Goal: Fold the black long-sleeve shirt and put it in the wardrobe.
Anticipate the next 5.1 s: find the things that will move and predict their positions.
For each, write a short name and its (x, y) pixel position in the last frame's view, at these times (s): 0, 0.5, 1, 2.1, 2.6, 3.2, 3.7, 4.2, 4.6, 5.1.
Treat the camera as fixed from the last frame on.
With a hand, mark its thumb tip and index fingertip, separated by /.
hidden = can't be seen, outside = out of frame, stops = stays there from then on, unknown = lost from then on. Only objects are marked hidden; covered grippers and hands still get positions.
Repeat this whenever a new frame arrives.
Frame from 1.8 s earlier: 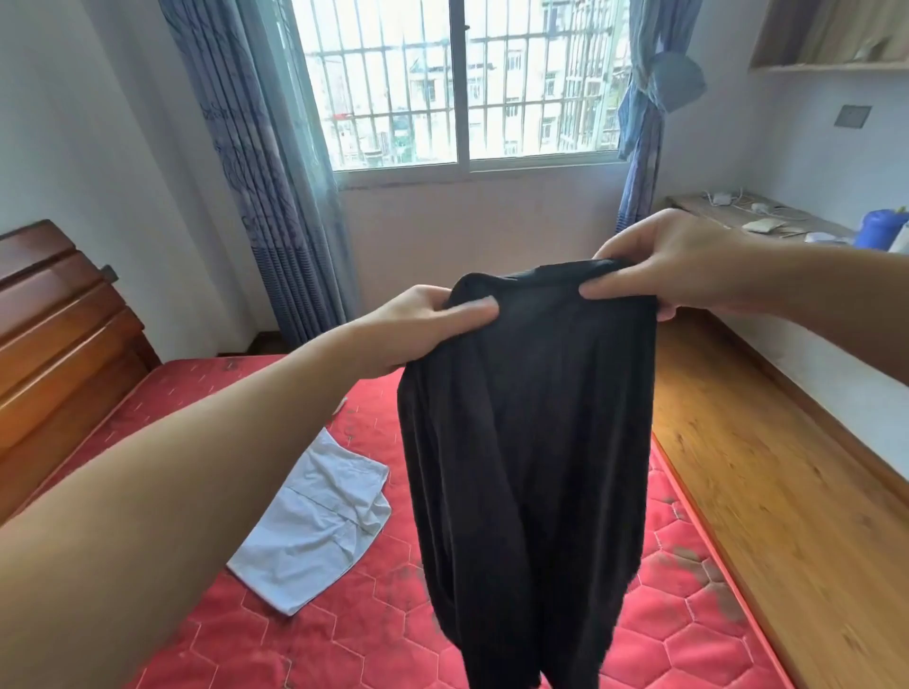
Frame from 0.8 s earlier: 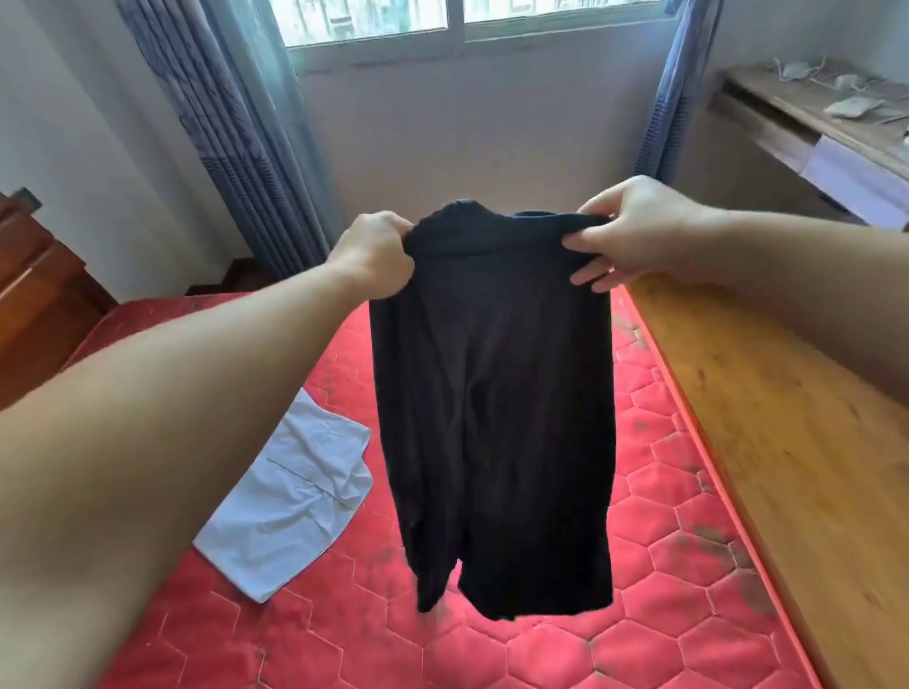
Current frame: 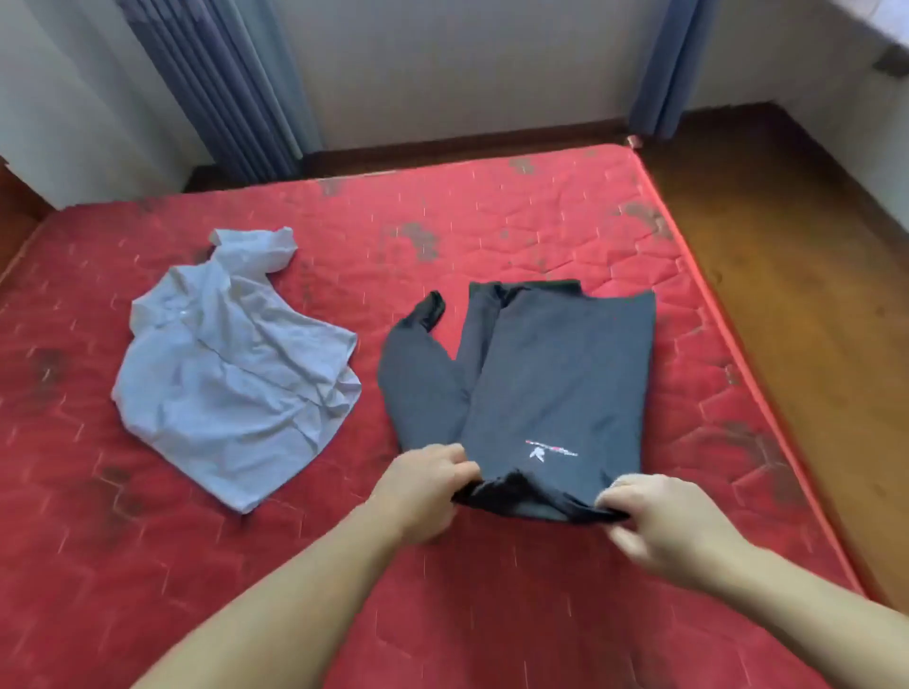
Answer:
black long-sleeve shirt: (540, 398) (526, 514) (527, 515) (522, 467) (536, 478) (536, 479) (535, 471) (532, 470) (519, 465) (527, 471)
left hand: (451, 501)/(472, 492) (459, 679)/(480, 667) (425, 546)/(408, 524) (471, 501)/(471, 471) (483, 514)/(491, 491) (486, 446)/(477, 435) (459, 438)/(457, 445) (454, 427)/(442, 431) (471, 428)/(461, 435) (477, 473)/(471, 459)
right hand: (611, 524)/(605, 521) outside (512, 632)/(526, 632) (514, 397)/(497, 392) (525, 400)/(523, 402) (533, 392)/(536, 386) (541, 368)/(548, 360) (532, 373)/(553, 367) (469, 388)/(482, 397) (518, 371)/(504, 366)

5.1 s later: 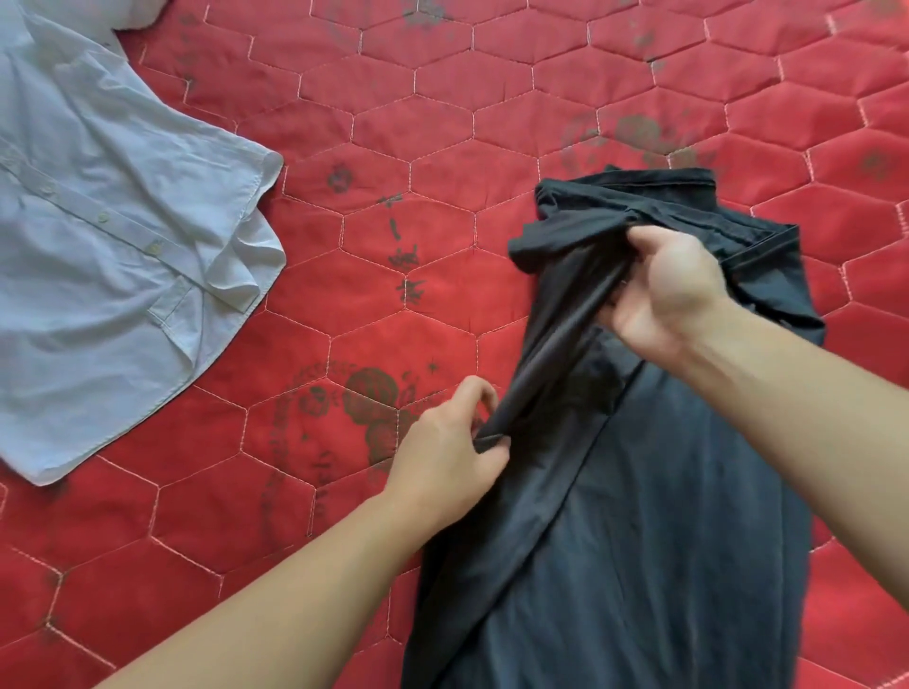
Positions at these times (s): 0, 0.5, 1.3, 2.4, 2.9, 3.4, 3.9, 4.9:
black long-sleeve shirt: (625, 455) (638, 464) (635, 450) (639, 465) (619, 623) outside (593, 688) (581, 662)
left hand: (502, 437)/(494, 412) (493, 473)/(510, 437) (533, 403)/(512, 363) (562, 379)/(505, 292) (499, 454)/(519, 424) (459, 677)/(475, 637) (525, 463)/(467, 432) (517, 387)/(484, 414)
right hand: (609, 235)/(579, 222) (608, 290)/(617, 287) (655, 273)/(698, 246) (632, 275)/(622, 238) (680, 454)/(689, 442) (717, 671)/(696, 641) (759, 577)/(784, 590) (731, 477)/(717, 476)

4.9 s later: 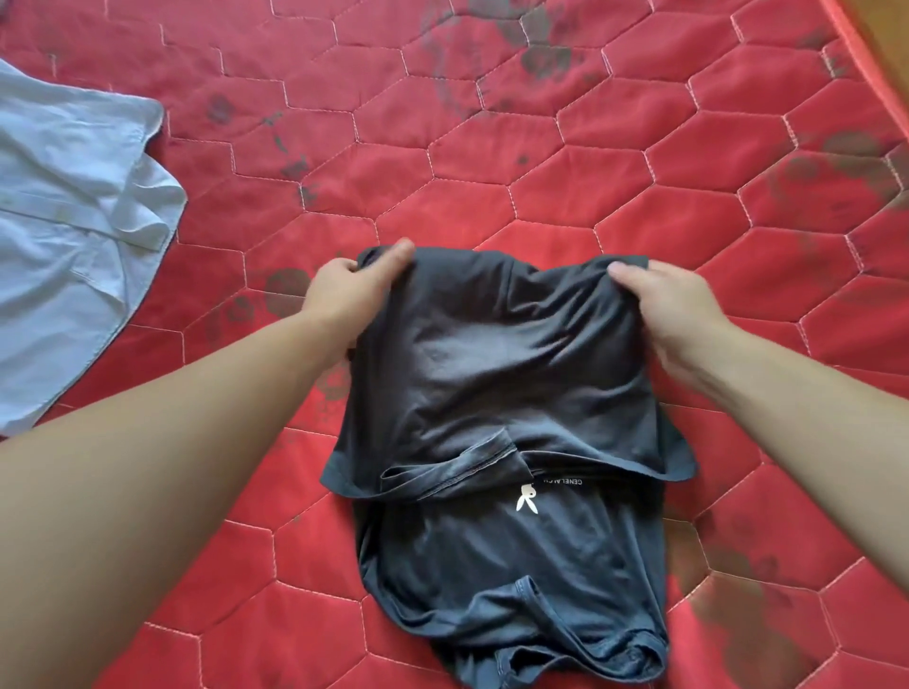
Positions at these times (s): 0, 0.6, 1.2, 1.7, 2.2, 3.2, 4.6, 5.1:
black long-sleeve shirt: (508, 455) (507, 438) (511, 434) (499, 421) (496, 429) (495, 404) (495, 325) (481, 323)
left hand: (404, 239)/(391, 280) (373, 235)/(378, 249) (399, 210)/(361, 229) (359, 226)/(368, 247) (445, 354)/(432, 325) (461, 565)/(473, 543) (390, 284)/(359, 253) (510, 341)/(487, 281)
right hand: (602, 271)/(591, 273) (601, 269)/(602, 284) (626, 254)/(634, 261) (615, 258)/(624, 305) (578, 444)/(597, 400) (581, 542)/(559, 526) (583, 296)/(638, 277) (543, 321)/(561, 330)

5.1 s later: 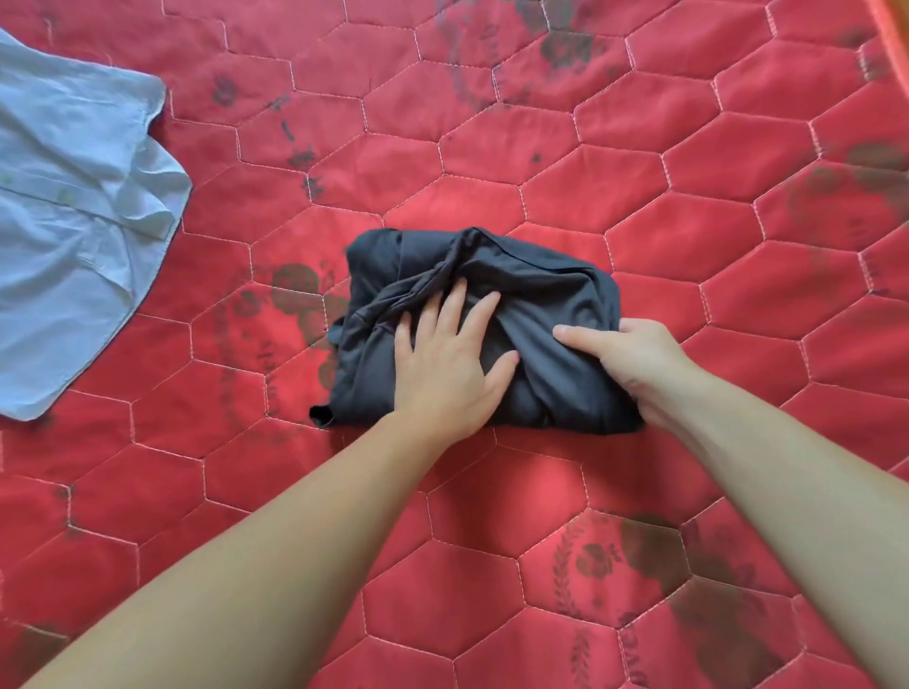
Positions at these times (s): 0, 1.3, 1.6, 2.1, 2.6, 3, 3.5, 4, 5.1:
black long-sleeve shirt: (486, 330) (396, 331) (389, 324) (385, 345) (375, 338) (373, 340) (374, 354) (353, 383) (364, 369)
left hand: (513, 349)/(493, 287) (346, 296)/(342, 334) (311, 241)/(322, 247) (349, 391)/(333, 408) (290, 385)/(298, 391) (264, 374)/(277, 431) (251, 311)/(268, 345) (254, 326)/(241, 334) (260, 285)/(257, 313)
right hand: (547, 331)/(564, 340) (401, 358)/(467, 274) (399, 366)/(461, 278) (295, 265)/(331, 224) (322, 225)/(339, 230) (317, 208)/(356, 227) (411, 269)/(444, 313) (388, 279)/(392, 291) (407, 261)/(416, 280)

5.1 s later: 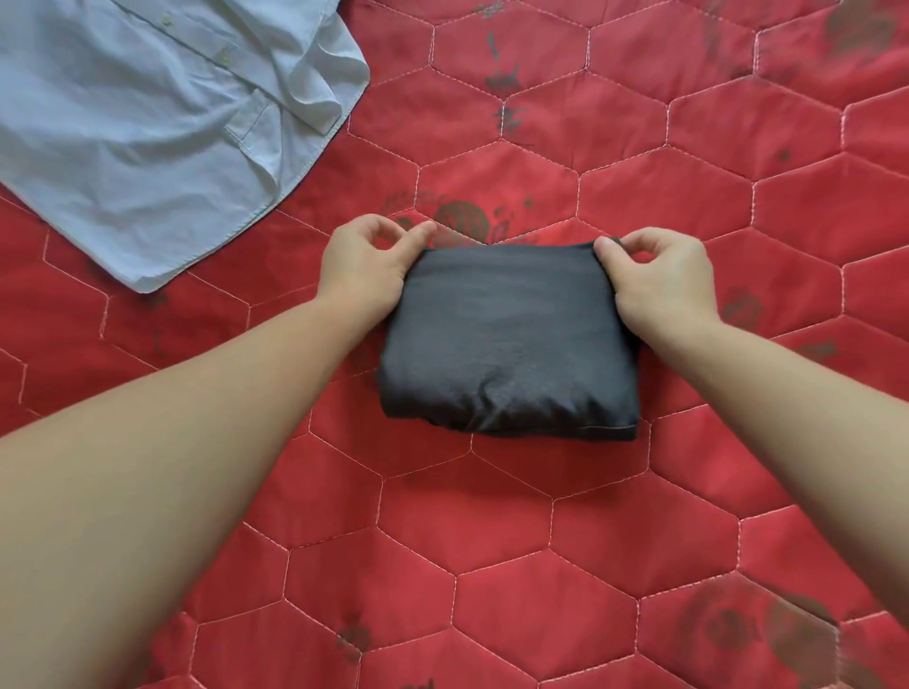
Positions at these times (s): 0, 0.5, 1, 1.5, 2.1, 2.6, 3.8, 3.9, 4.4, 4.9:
black long-sleeve shirt: (511, 341) (510, 340) (506, 342) (495, 356) (491, 357) (480, 370) hidden hidden hidden hidden
left hand: (429, 216)/(411, 246) (495, 341)/(479, 271) (438, 309)/(383, 294) (455, 279)/(401, 247) (454, 284)/(459, 260) (427, 263)/(425, 286) unknown
right hand: (601, 235)/(601, 259) (540, 321)/(549, 269) (552, 312)/(612, 287) (552, 306)/(575, 324) (552, 311)/(583, 328) (550, 302)/(570, 336) unknown

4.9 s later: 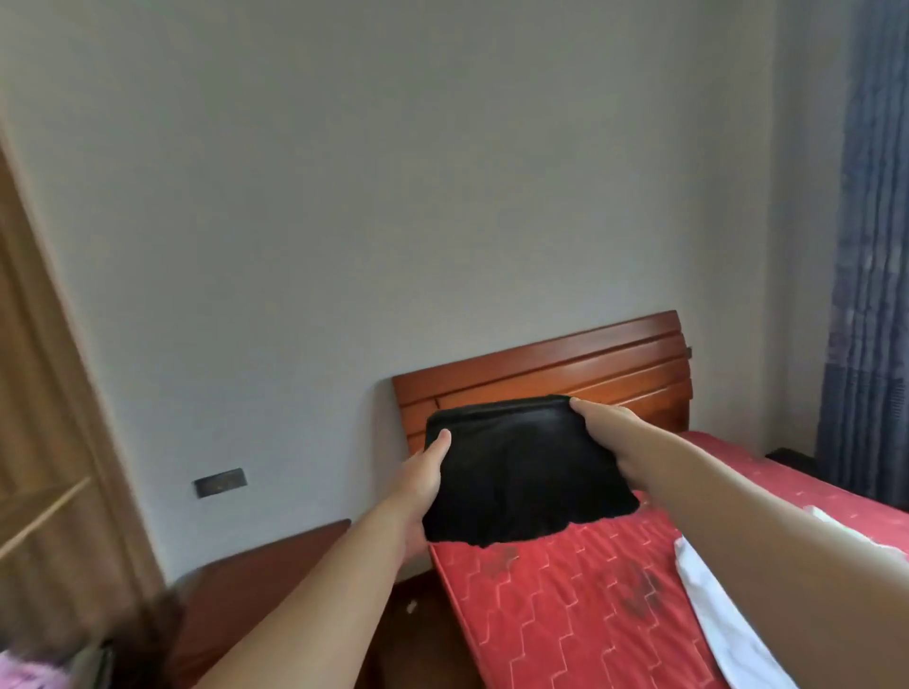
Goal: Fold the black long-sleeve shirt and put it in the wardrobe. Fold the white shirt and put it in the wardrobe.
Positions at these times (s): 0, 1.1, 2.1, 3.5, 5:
black long-sleeve shirt: (523, 472) (120, 484) outside outside outside
left hand: (454, 433)/(465, 458) (27, 494)/(19, 523) outside outside (103, 417)/(103, 408)
right hand: (564, 401)/(560, 424) (142, 457)/(149, 465) (12, 449)/(5, 453) outside (156, 396)/(162, 384)

